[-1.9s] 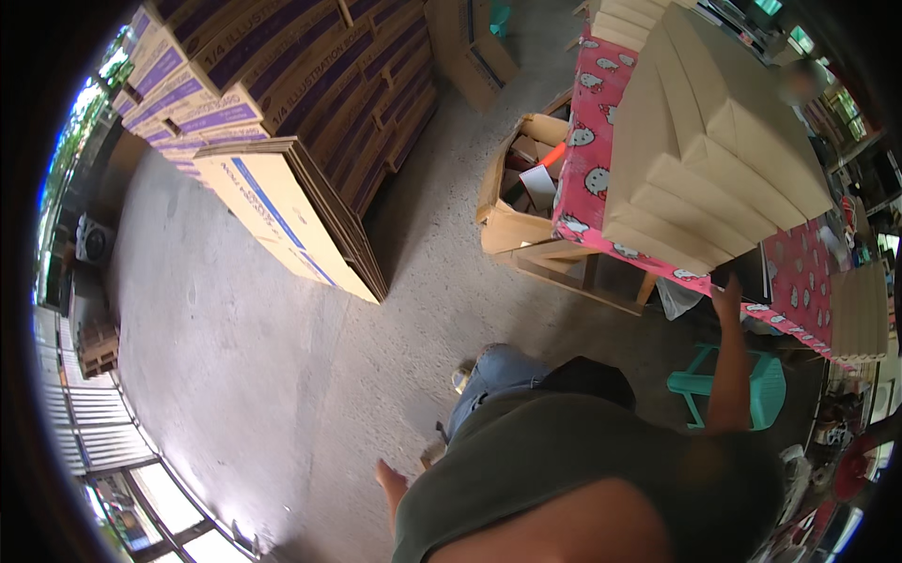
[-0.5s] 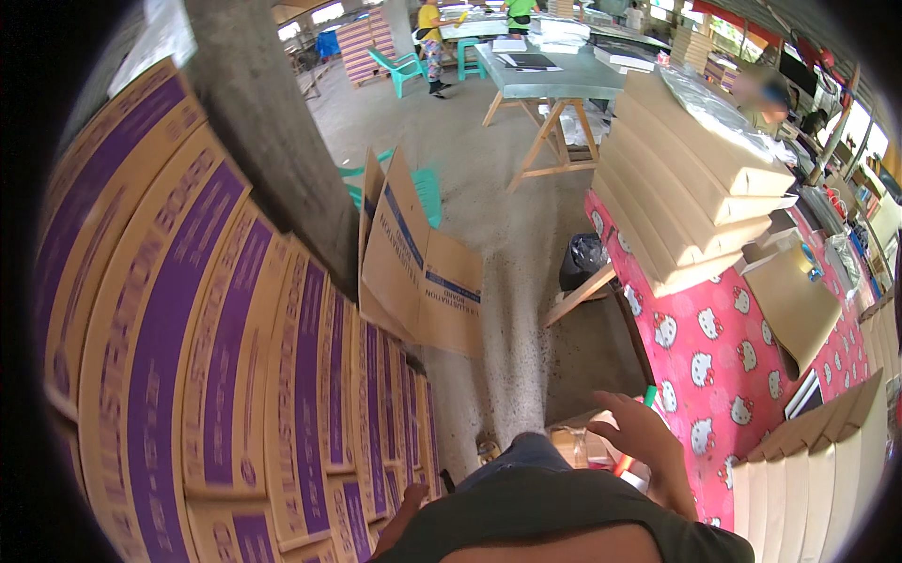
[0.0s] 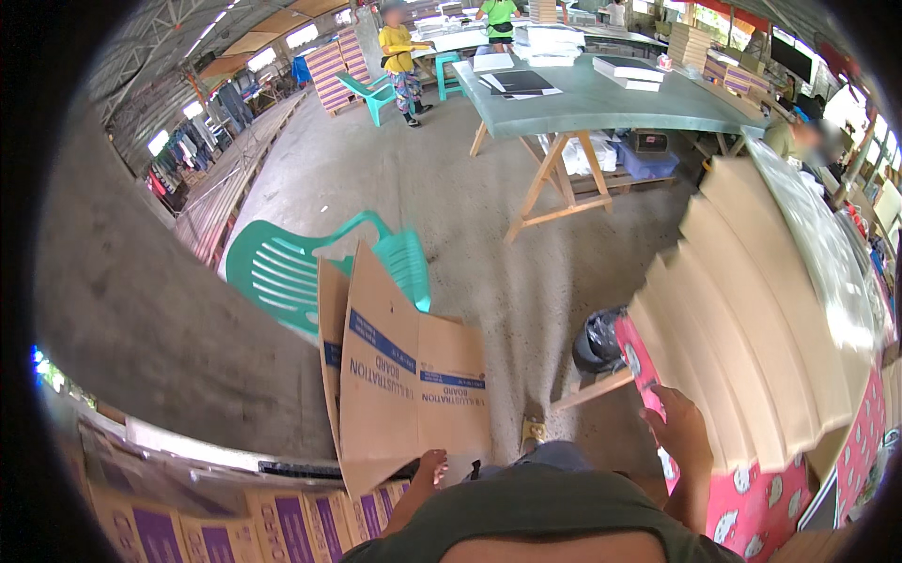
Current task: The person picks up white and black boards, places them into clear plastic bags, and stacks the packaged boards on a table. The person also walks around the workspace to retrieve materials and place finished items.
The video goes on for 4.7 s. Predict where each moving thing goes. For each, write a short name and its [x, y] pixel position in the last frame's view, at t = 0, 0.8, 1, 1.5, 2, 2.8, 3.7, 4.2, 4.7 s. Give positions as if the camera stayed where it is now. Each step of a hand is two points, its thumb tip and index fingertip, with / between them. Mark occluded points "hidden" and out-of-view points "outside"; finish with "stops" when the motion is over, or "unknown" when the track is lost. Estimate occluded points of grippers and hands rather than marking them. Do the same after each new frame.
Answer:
black and white illustration board: [492, 62] [492, 62] [492, 62] [492, 62] [495, 68] [493, 24] [630, 13] [881, 231] hidden
left hand: [446, 451]/[447, 453] [408, 282]/[409, 286] [409, 205]/[407, 211] [443, 93]/[432, 102] [485, 75]/[471, 76] [485, 33]/[477, 33] [554, 16]/[558, 10] [759, 113]/[771, 88] unknown
right hand: [645, 414]/[657, 390] [515, 145]/[523, 140] [525, 138]/[535, 136] [529, 127]/[553, 130] [525, 125]/[545, 128] [507, 124]/[517, 130] [409, 167]/[408, 181] [388, 331]/[365, 362] outside

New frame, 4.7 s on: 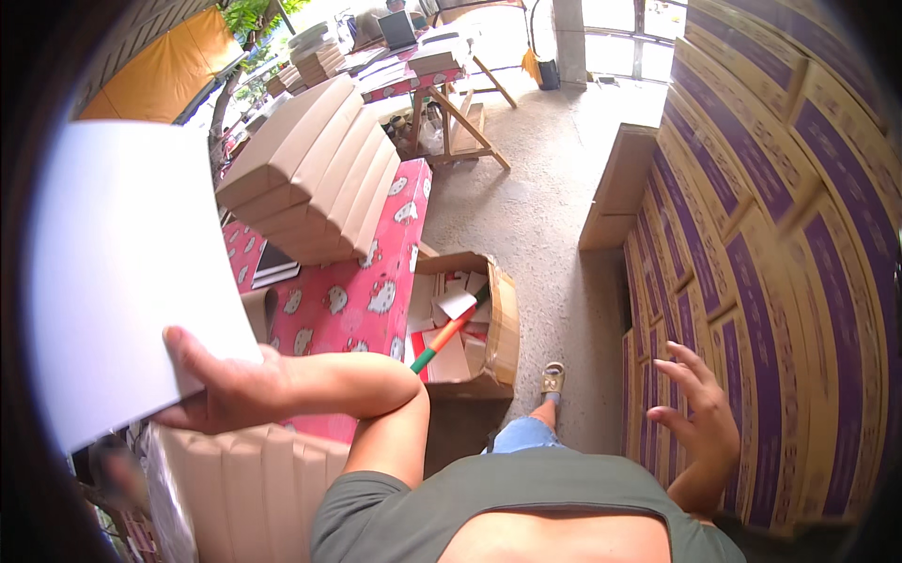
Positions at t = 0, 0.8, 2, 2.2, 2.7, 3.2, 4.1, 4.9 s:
black and white illustration board: [134, 274] [358, 16] [316, 98] [298, 103] [306, 99] [330, 92] [313, 77] [313, 77]
clear plastic bag: hidden [331, 93] [331, 93] [331, 93] [352, 85] [332, 47] [318, 80] [326, 99]
left hand: [168, 323]/[135, 364] [381, 23]/[355, 26] [306, 109]/[301, 113] [295, 113]/[289, 119] [296, 111]/[295, 113] [319, 105]/[310, 103] [303, 90]/[305, 90] [313, 104]/[316, 104]
right hand: [649, 413]/[664, 363] [575, 79]/[577, 67] [376, 77]/[381, 81] [349, 83]/[358, 90] [383, 67]/[383, 67] [355, 51]/[355, 49] [340, 58]/[334, 62] [345, 95]/[344, 97]

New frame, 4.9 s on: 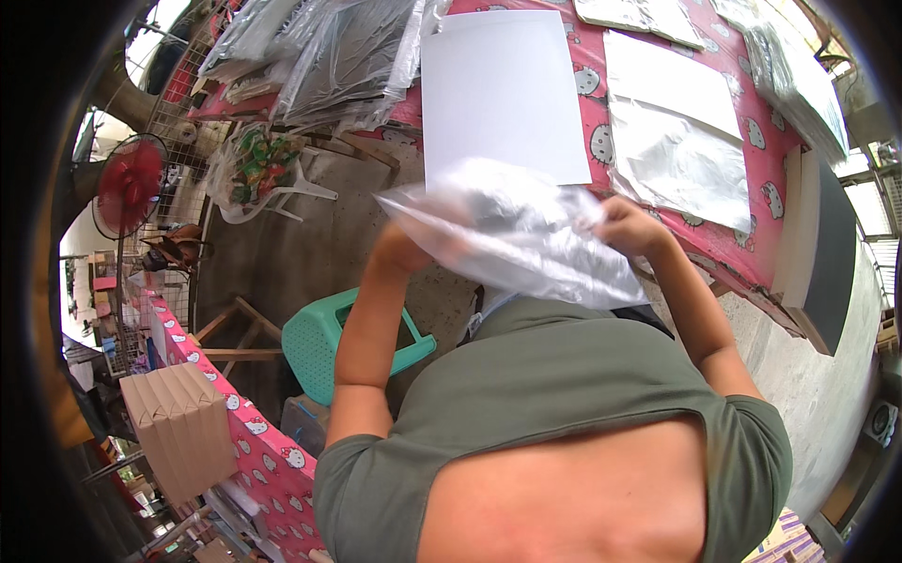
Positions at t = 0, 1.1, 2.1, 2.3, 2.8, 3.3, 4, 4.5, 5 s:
black and white illustration board: [500, 99] [454, 23] [511, 38] [473, 17] outside outside outside [429, 54] [416, 45]
clear plastic bag: [514, 232] outside [500, 13] outside outside outside outside [433, 31] outside
left hand: [440, 235]/[448, 209] [281, 11]/[297, 2] [440, 156]/[432, 151] [421, 126]/[406, 113] [695, 206]/[753, 218] [706, 211]/[810, 239] [391, 124]/[355, 109] [371, 219]/[346, 178] [313, 186]/[312, 165]
right hand: [595, 227]/[582, 227] outside [594, 116]/[588, 106] [561, 86]/[550, 80] [430, 206]/[418, 204] [446, 263]/[435, 259] [487, 51]/[471, 42] outside unknown

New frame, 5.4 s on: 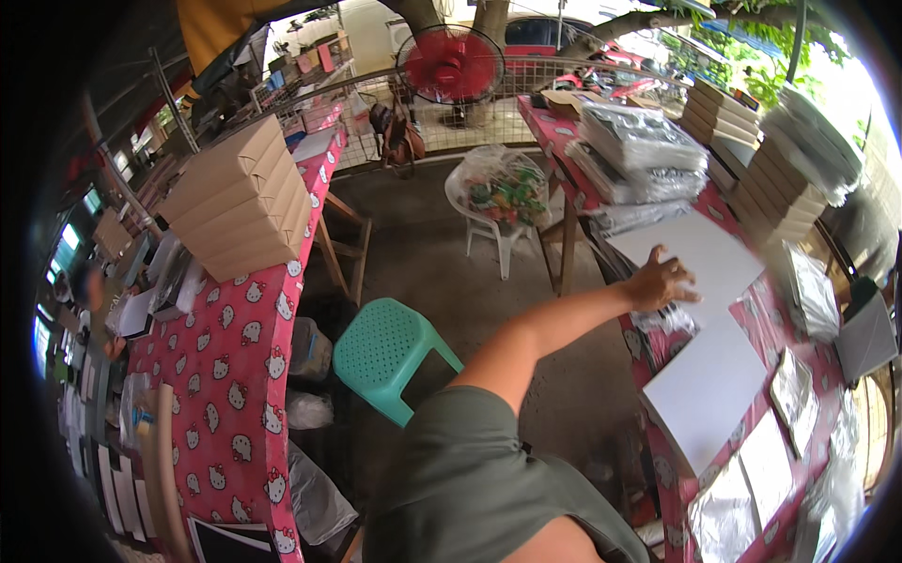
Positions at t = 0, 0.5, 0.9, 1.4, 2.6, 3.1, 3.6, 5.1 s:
black and white illustration board: [688, 258] [670, 264] [670, 264] [670, 264] hidden hidden hidden hidden
clear plastic bag: [804, 421] [712, 468] [582, 500] hidden hidden hidden hidden hidden
left hand: [675, 298]/[695, 304] [663, 327]/[666, 292] [577, 445]/[623, 460] unknown
right hand: [839, 480]/[845, 480] [825, 460]/[828, 463] outside outside unknown

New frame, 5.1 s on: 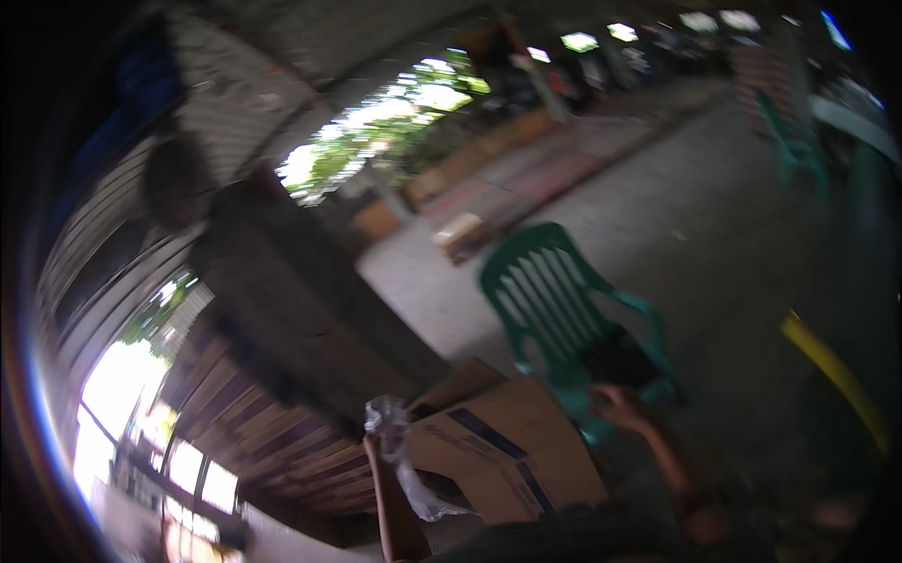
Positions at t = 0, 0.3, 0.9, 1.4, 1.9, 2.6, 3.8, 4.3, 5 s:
clear plastic bag: [402, 457] [557, 442] [638, 257] [711, 183] [730, 237] [788, 197] [861, 136] [849, 106] hidden
black and white illustration board: hidden hidden hidden hidden hidden hidden [829, 145] [825, 131] [846, 134]
left hand: [383, 419]/[389, 417] [561, 428]/[566, 430] [649, 228]/[649, 228] [755, 202]/[747, 206] [745, 230]/[740, 235] [792, 188]/[788, 187] [863, 127]/[868, 139] [842, 97]/[851, 105] unknown
right hand: [589, 411]/[589, 392] [699, 401]/[702, 387] [838, 292]/[851, 295] [868, 313]/[883, 328] [868, 265]/[879, 270] [886, 210]/[890, 208] [806, 94]/[804, 89] [788, 89]/[785, 83] [805, 78]/[802, 75]

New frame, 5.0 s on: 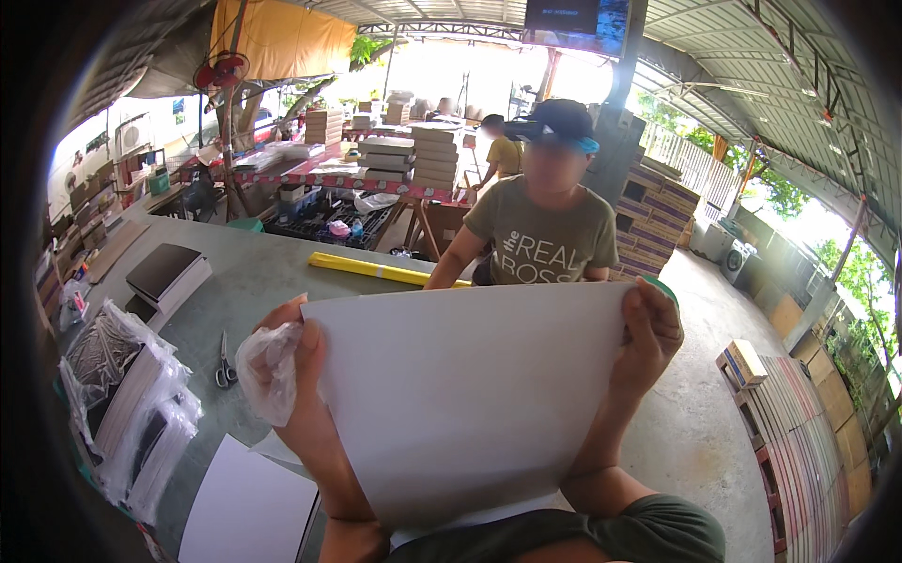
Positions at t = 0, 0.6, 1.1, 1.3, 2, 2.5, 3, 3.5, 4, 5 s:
clear plastic bag: [271, 374] [257, 315] [330, 265] [363, 276] [714, 479] [778, 500] hidden hidden hidden hidden
black and white illustration board: [465, 394] [401, 348] [427, 284] [431, 287] [609, 453] [747, 529] hidden hidden hidden hidden
left hand: [315, 326]/[286, 305] [283, 275]/[270, 272] [349, 241]/[345, 240] [370, 252]/[361, 258] [709, 479]/[697, 494] [780, 510]/[776, 517] unknown
right hand: [632, 295]/[638, 285] [506, 233]/[510, 225] [494, 201]/[496, 196] [493, 198]/[491, 195] [576, 348]/[565, 359] outside unknown

